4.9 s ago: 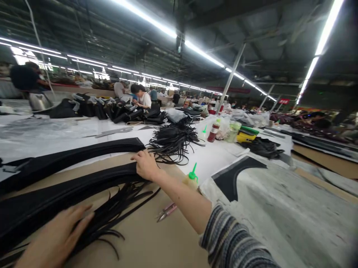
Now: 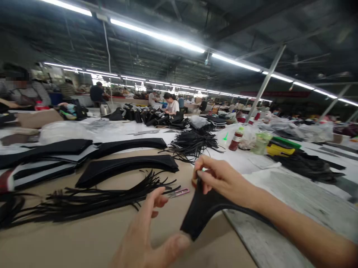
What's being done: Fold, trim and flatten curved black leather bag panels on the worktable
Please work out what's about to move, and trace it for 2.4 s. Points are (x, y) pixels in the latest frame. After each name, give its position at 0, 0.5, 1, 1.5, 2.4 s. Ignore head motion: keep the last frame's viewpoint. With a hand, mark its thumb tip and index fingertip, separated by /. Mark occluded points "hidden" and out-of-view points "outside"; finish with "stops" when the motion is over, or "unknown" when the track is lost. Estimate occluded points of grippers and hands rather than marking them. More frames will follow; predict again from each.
curved black leather panel: (218, 203) (149, 248) (114, 266) (110, 259) outside
left hand: (175, 227)/(162, 192) (80, 261)/(91, 249) outside outside (50, 251)/(66, 244)
right hand: (198, 173)/(198, 175) (127, 214)/(122, 202) unknown

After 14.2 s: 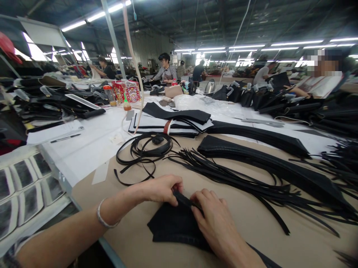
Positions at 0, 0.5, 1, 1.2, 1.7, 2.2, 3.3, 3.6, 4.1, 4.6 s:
curved black leather panel: (193, 229) (194, 227) (194, 226) (194, 227) (194, 227) (194, 226) (214, 232) (217, 236) (223, 240) (222, 241)
left hand: (176, 205)/(181, 196) (171, 192)/(177, 192) (176, 190)/(182, 195) (177, 189)/(181, 195) (175, 191)/(179, 198) (175, 197)/(180, 197) (177, 204)/(193, 206) (180, 207)/(197, 209) (188, 213)/(198, 214) (200, 216)/(212, 224)
right hand: (197, 206)/(191, 205) (196, 202)/(189, 204) (195, 202)/(190, 203) (196, 203)/(188, 203) (200, 210)/(189, 208) (200, 213)/(188, 206) (215, 224)/(207, 223) (219, 228)/(211, 225) (229, 238)/(217, 228) (227, 239)/(218, 232)

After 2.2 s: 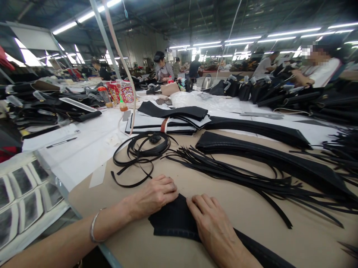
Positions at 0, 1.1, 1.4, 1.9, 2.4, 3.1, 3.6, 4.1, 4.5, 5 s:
curved black leather panel: (194, 225) (214, 231) (217, 234) (223, 238) (223, 239) (250, 256) (249, 255) (250, 256) outside outside
left hand: (173, 197)/(178, 196) (176, 203)/(192, 204) (179, 206)/(196, 207) (187, 212)/(198, 212) (199, 214)/(212, 222) (214, 226)/(227, 228) (215, 231)/(230, 231) (229, 239)/(246, 242) (233, 242)/(253, 240) (233, 244)/(255, 242)
right hand: (199, 212)/(187, 204) (215, 222)/(207, 221) (220, 226)/(211, 223) (230, 235)/(218, 226) (228, 237)/(218, 230) (257, 252)/(251, 252) (260, 261)/(250, 250) (262, 261)/(251, 252) outside outside

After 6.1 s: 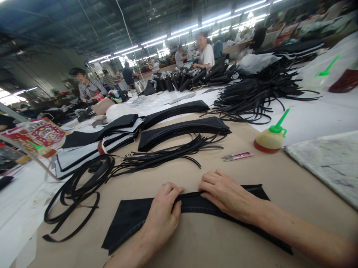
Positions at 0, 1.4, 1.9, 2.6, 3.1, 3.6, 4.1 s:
curved black leather panel: (194, 203) (196, 204) (198, 204) (202, 204) (197, 204) (201, 204) (208, 205)
left hand: (177, 201)/(187, 192) (180, 208)/(191, 198) (180, 211)/(194, 198) (179, 216)/(196, 196) (172, 206)/(186, 197) (179, 208)/(194, 195) (197, 197)/(206, 188)
right hand: (203, 192)/(204, 196) (208, 199)/(202, 201) (210, 199)/(205, 200) (218, 202)/(209, 199) (220, 201)/(208, 199) (220, 202)/(209, 199) (220, 202)/(215, 202)

